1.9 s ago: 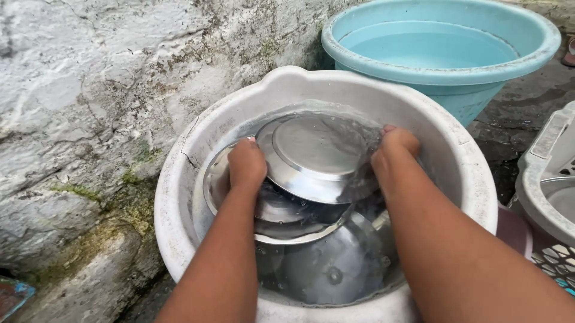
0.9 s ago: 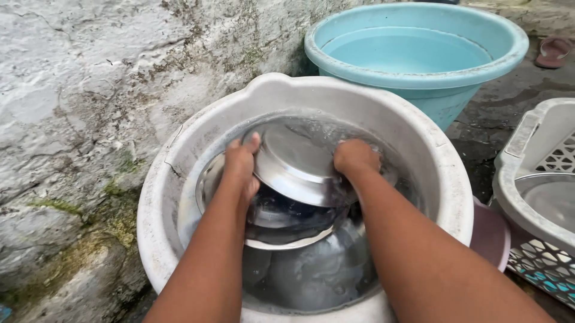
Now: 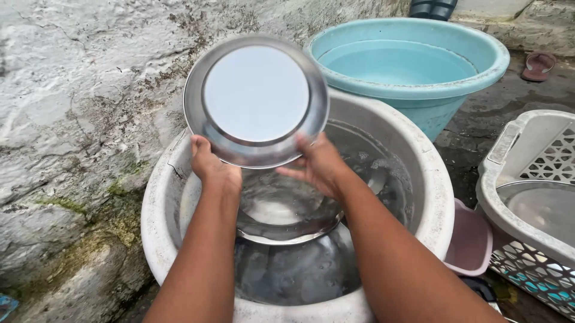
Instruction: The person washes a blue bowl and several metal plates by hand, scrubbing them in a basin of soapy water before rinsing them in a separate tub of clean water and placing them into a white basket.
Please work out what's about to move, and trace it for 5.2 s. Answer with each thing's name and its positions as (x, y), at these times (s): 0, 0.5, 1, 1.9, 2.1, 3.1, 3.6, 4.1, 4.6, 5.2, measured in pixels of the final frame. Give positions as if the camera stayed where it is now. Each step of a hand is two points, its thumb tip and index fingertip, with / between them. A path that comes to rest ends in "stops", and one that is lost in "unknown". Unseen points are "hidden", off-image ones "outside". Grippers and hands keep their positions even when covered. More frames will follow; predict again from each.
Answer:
smooth-rimmed steel plate: (256, 101) (270, 93) (242, 113) (271, 156) (301, 168) (255, 106) (260, 83) (274, 76) (295, 117) (431, 101)
left hand: (194, 135)/(203, 123) (216, 139)/(222, 130) (212, 114)/(252, 112) (211, 146)/(224, 145) (224, 141)/(248, 148) (185, 114)/(207, 104) (233, 132)/(231, 127) (279, 148)/(271, 143) (234, 142)/(237, 144) (325, 117)/(322, 122)
right hand: (321, 122)/(311, 125) (302, 118)/(286, 125) (299, 138)/(283, 125) (373, 139)/(352, 126) (259, 155)/(247, 145) (314, 129)/(314, 134) (280, 145)/(287, 136) (299, 128)/(304, 126) (337, 131)/(341, 129) (511, 138)/(513, 132)

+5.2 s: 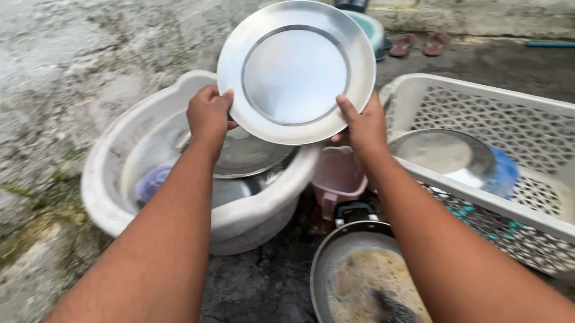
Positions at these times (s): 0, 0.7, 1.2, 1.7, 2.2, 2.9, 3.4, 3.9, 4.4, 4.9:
smooth-rimmed steel plate: (296, 73) (504, 103) (499, 150) (522, 175) (541, 188) (497, 173) (497, 173) hidden hidden hidden
scallop-rimmed steel plate: (238, 151) (238, 151) (238, 151) (238, 151) (238, 151) (238, 151) (238, 151) (228, 140) (240, 136) (234, 135)
left hand: (225, 92)/(226, 97) (412, 148)/(402, 123) (450, 160)/(443, 137) (460, 171)/(453, 155) (468, 167)/(458, 149) (268, 127)/(251, 108) (205, 157)/(182, 151) (181, 143)/(175, 137) (189, 140)/(180, 139) (182, 146)/(181, 144)
right hand: (344, 93)/(351, 90) (554, 126)/(572, 115) (527, 148)/(503, 138) (505, 190)/(489, 158) (517, 167)/(506, 148) (292, 139)/(293, 134) (273, 154)/(265, 155) (218, 166)/(206, 157) (238, 142)/(252, 123) (246, 135)/(264, 117)

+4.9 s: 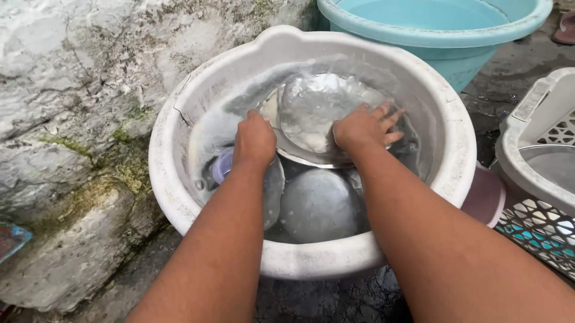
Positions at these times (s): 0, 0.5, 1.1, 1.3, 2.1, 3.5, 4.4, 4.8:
scallop-rimmed steel plate: (322, 119) (316, 120) (309, 114) (321, 116) (322, 112) (283, 93) (283, 114) (304, 122)
left hand: (261, 123)/(257, 119) (267, 129)/(243, 110) (316, 139)/(307, 117) (316, 139)/(296, 118) (305, 123)/(288, 108) (208, 77)/(255, 91) (246, 98)/(250, 96) (243, 91)/(250, 91)
right hand: (336, 123)/(361, 104) (362, 120)/(371, 113) (350, 145)/(361, 127) (362, 129)/(377, 128) (384, 122)/(390, 119) (333, 77)/(324, 58) (319, 98)/(321, 119) (357, 94)/(348, 91)

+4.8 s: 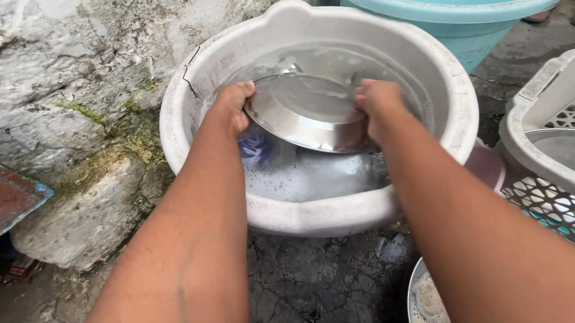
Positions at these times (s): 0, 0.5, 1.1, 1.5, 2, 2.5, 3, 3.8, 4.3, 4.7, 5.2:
scallop-rimmed steel plate: (310, 112) (323, 124) (322, 134) (321, 135) (329, 145) (310, 97) (313, 110) (320, 111) (302, 112) (305, 109) (307, 110)
left hand: (250, 82)/(257, 82) (261, 96)/(265, 94) (264, 101)/(268, 99) (262, 97)/(262, 100) (272, 92)/(271, 103) (242, 79)/(250, 87) (258, 99)/(252, 104) (293, 103)/(264, 87) (315, 113)/(315, 104) (326, 103)/(323, 90) (319, 95)/(304, 85)
right hand: (363, 84)/(354, 81) (354, 72)/(343, 77) (381, 82)/(380, 88) (319, 64)/(304, 75) (284, 106)/(277, 93) (402, 81)/(397, 95) (384, 83)/(368, 78) (302, 109)/(305, 95) (351, 112)/(358, 115) (349, 119)/(352, 121) (346, 107)/(348, 109)

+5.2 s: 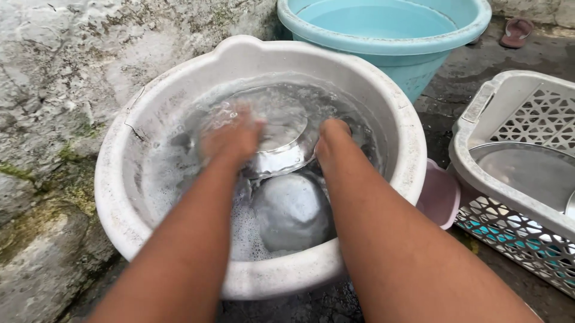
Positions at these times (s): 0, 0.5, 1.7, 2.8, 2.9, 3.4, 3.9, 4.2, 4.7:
scallop-rimmed steel plate: (265, 133) (269, 122) (256, 110) (272, 121) (265, 124) (260, 125) (276, 126) (287, 126) (252, 102)
left hand: (273, 120)/(259, 110) (295, 113)/(292, 91) (156, 98)/(206, 97) (219, 114)/(209, 112) (213, 112)/(196, 105) (214, 120)/(202, 108) (219, 123)/(205, 126) (228, 125)/(214, 126) (194, 87)/(189, 78)
right hand: (303, 127)/(306, 129) (300, 97)/(307, 90) (244, 154)/(221, 137) (334, 87)/(335, 70) (342, 86)/(345, 74) (338, 82)/(327, 80) (255, 130)/(261, 117) (241, 133)/(236, 113) (311, 111)/(320, 108)

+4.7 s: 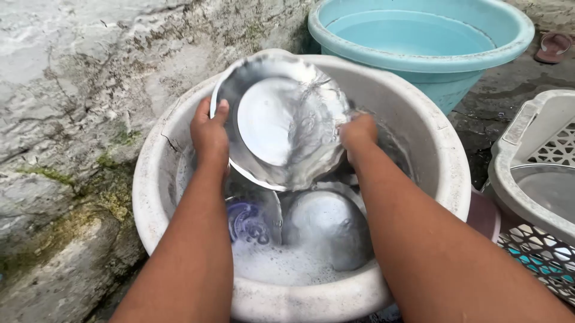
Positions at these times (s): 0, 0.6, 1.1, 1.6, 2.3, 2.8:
scallop-rimmed steel plate: (280, 121) (247, 66) (279, 103) (294, 125) (321, 81) (419, 95)
left hand: (227, 107)/(222, 98) (190, 102)/(187, 94) (218, 107)/(221, 105) (217, 109)/(224, 120) (236, 120)/(247, 124) (330, 55)/(354, 49)
right hand: (337, 131)/(346, 128) (281, 127)/(278, 132) (349, 88)/(351, 99) (338, 118)/(343, 119) (362, 134)/(354, 138) (548, 145)/(561, 95)

